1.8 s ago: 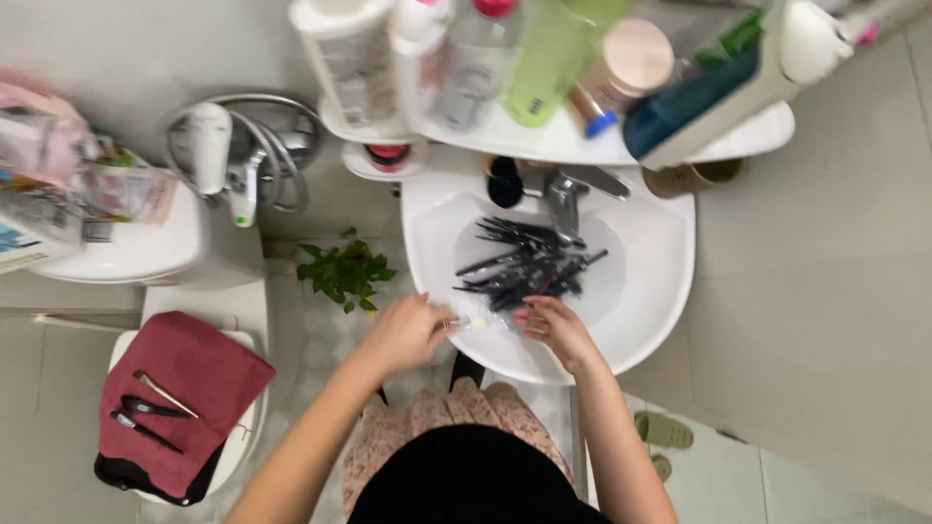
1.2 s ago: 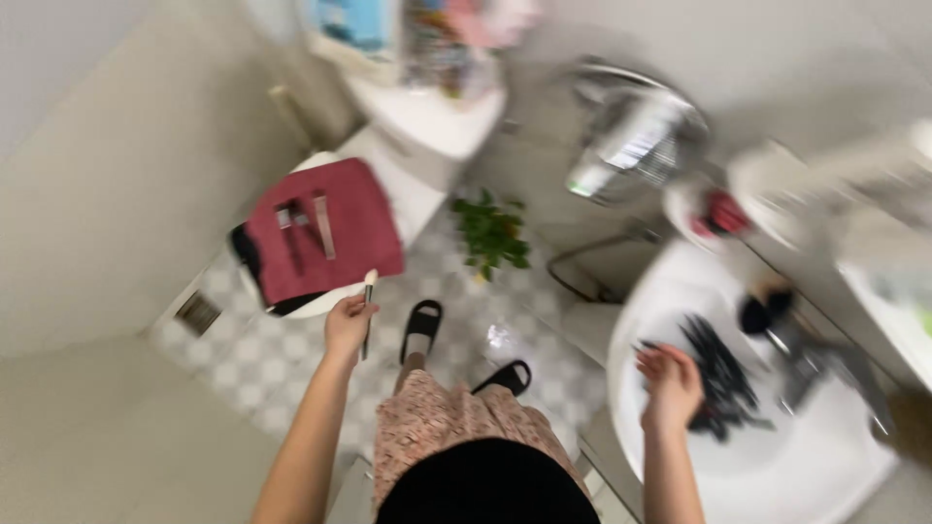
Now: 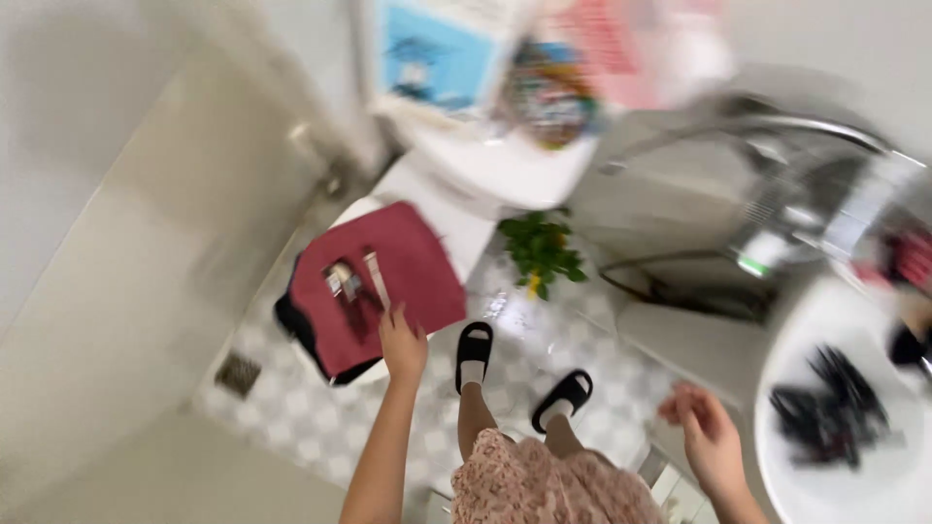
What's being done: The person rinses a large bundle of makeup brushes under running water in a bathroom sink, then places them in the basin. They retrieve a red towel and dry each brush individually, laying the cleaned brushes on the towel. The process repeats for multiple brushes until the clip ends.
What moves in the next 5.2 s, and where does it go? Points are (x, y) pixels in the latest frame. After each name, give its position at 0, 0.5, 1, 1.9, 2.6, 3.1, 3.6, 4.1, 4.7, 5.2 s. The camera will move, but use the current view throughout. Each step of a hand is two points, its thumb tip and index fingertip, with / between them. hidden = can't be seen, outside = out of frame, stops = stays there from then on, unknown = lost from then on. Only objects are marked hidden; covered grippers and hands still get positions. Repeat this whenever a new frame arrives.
makeup brush with dark tapered bristles: hidden hidden hidden outside outside (868, 515) outside (654, 451) (389, 324) (373, 299)
left hand: (418, 324)/(401, 303) (678, 409)/(681, 393) (739, 364)/(739, 358) (840, 522)/(826, 505) (836, 508)/(809, 488) (835, 517)/(829, 498) (839, 507)/(819, 502) (611, 448)/(596, 436) (402, 331)/(395, 332) (392, 319)/(386, 298)
right hand: (685, 403)/(679, 391) (781, 472)/(777, 461) (811, 508)/(792, 491) (841, 448)/(831, 455) (918, 497)/(901, 475) (821, 445)/(821, 449) outside/(921, 497) (825, 456)/(808, 439) (705, 403)/(699, 394) (693, 440)/(689, 428)

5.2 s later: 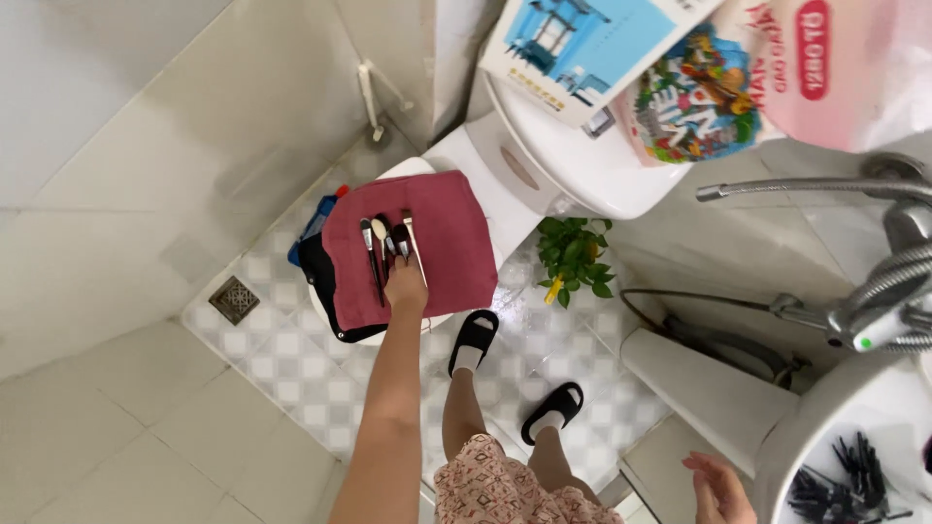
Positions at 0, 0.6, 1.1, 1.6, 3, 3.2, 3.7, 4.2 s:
makeup brush with dark tapered bristles: (403, 252) (384, 270) stops
bundle of black makeup brushes: (845, 483) (845, 483) (845, 483) (830, 494) (820, 487) stops
left hand: (415, 278)/(412, 254) (497, 383)/(501, 349) (748, 508)/(748, 498) (775, 519)/(784, 505) outside (800, 519)/(791, 510) (837, 508)/(823, 501) (768, 516)/(749, 508)
right hand: (700, 473)/(697, 460) (746, 501)/(743, 485) outside outside outside outside outside outside/(782, 521)

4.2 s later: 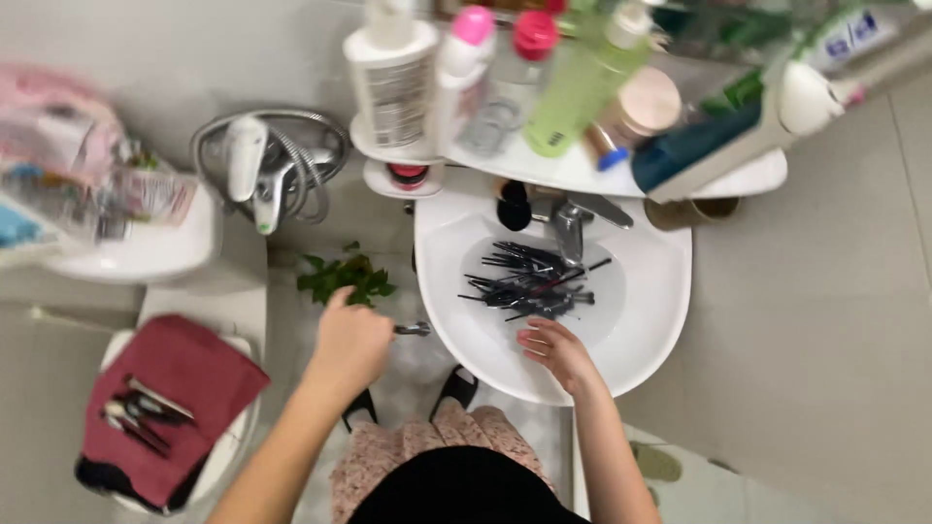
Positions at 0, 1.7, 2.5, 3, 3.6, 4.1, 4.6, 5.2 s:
black makeup brush with silver ferrule: (396, 329) (160, 382) hidden hidden (236, 401) stops
bundle of black makeup brushes: (530, 281) (530, 281) (530, 281) (553, 276) stops
left hand: (390, 339)/(379, 346) (228, 377)/(214, 368) (521, 270)/(526, 264) (509, 264)/(506, 255) (559, 347)/(550, 339) (558, 352)/(554, 346) (553, 347)/(557, 336) (559, 344)/(568, 327)

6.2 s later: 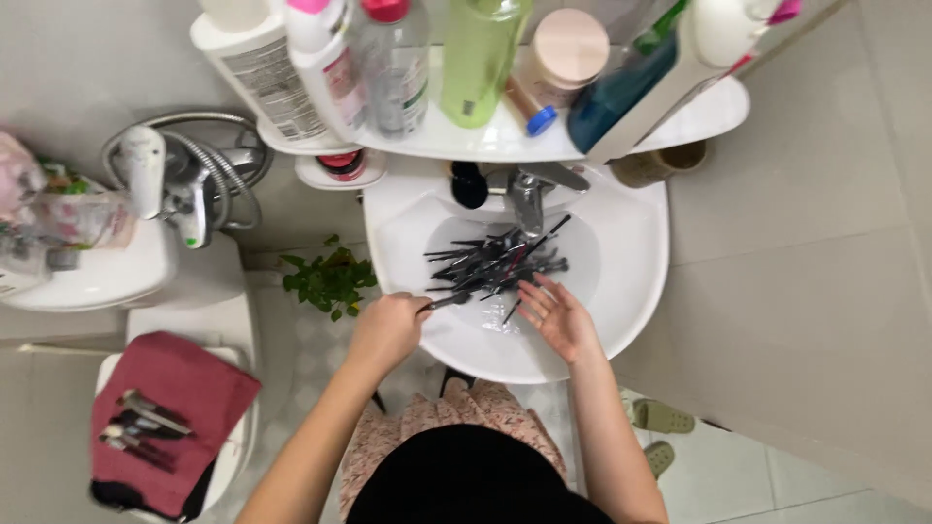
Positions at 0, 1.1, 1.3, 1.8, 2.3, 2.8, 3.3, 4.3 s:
black makeup brush with fluffy dark head: (440, 303) (477, 301) (495, 302) (530, 296) (537, 283) (543, 281) (595, 259) (529, 323)
left hand: (429, 311)/(427, 305) (466, 293)/(466, 297) (474, 302)/(473, 303) (475, 294)/(472, 298) (476, 298)/(471, 299) (474, 297)/(471, 298) (479, 296)/(475, 296) (527, 291)/(540, 304)
right hand: (559, 285)/(536, 276) (550, 312)/(537, 309) (512, 329)/(511, 301) (522, 290)/(528, 286) (529, 283)/(534, 281) (532, 283)/(538, 282) (578, 264)/(577, 266) (539, 322)/(538, 307)

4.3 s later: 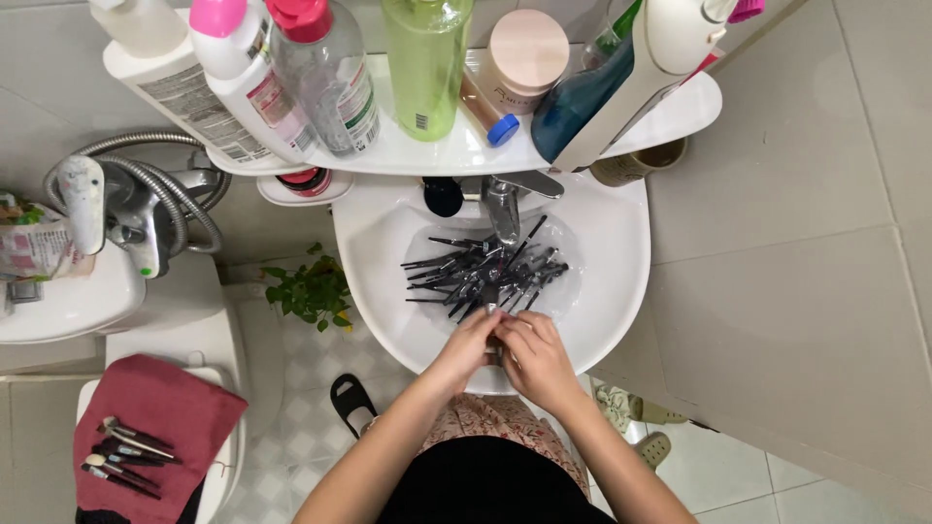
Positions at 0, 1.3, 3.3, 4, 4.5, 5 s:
black makeup brush with fluffy dark head: (495, 344) (486, 354) (176, 430) (156, 446) stops
left hand: (493, 309)/(509, 321) (504, 334)/(508, 349) (224, 425)/(212, 418) (370, 379)/(372, 366) (504, 249)/(508, 240) (495, 304)/(491, 300)
right hand: (504, 343)/(502, 328) (513, 299)/(505, 319) (564, 298)/(569, 289) (498, 324)/(506, 308) (546, 329)/(538, 319) (545, 291)/(517, 287)

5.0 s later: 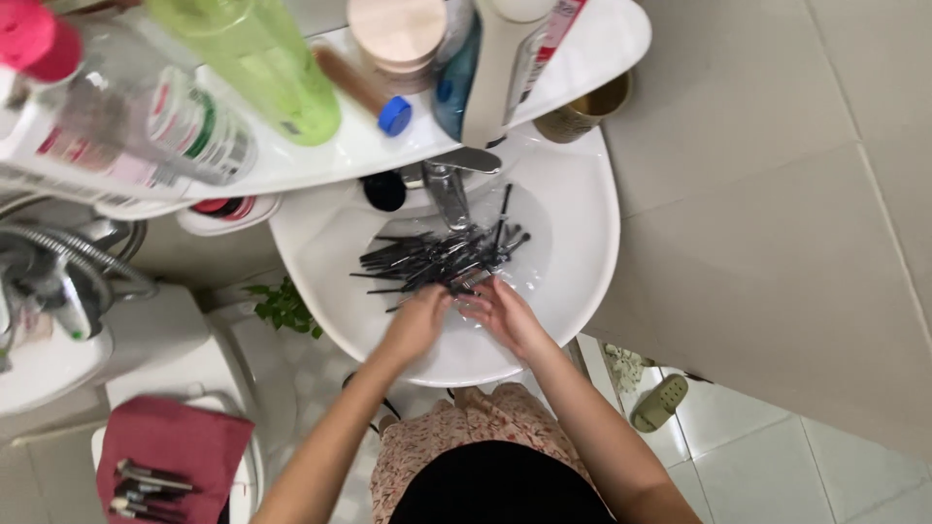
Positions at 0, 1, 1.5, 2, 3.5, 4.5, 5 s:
slim makeup brush with silver ferrule: (449, 295) (453, 342) (363, 371) (339, 374) (179, 413) (197, 440) (213, 464)
thin black makeup brush: (502, 215) (502, 215) (512, 240) (470, 328) hidden (504, 302) (540, 287)
bundle of black makeup brushes: (437, 259) (437, 259) (437, 259) (437, 259) (437, 259) (469, 250) (493, 263)
left hand: (446, 298)/(444, 293) (452, 353)/(457, 356) (366, 377)/(384, 367) (346, 372)/(353, 375) (219, 398)/(217, 401) (468, 253)/(461, 221) (451, 259)/(448, 244)
right hand: (498, 277)/(471, 275) (507, 274)/(493, 278) (523, 246)/(532, 235) (503, 305)/(533, 262) (555, 261)/(563, 242) (510, 298)/(514, 285) (545, 246)/(557, 241)

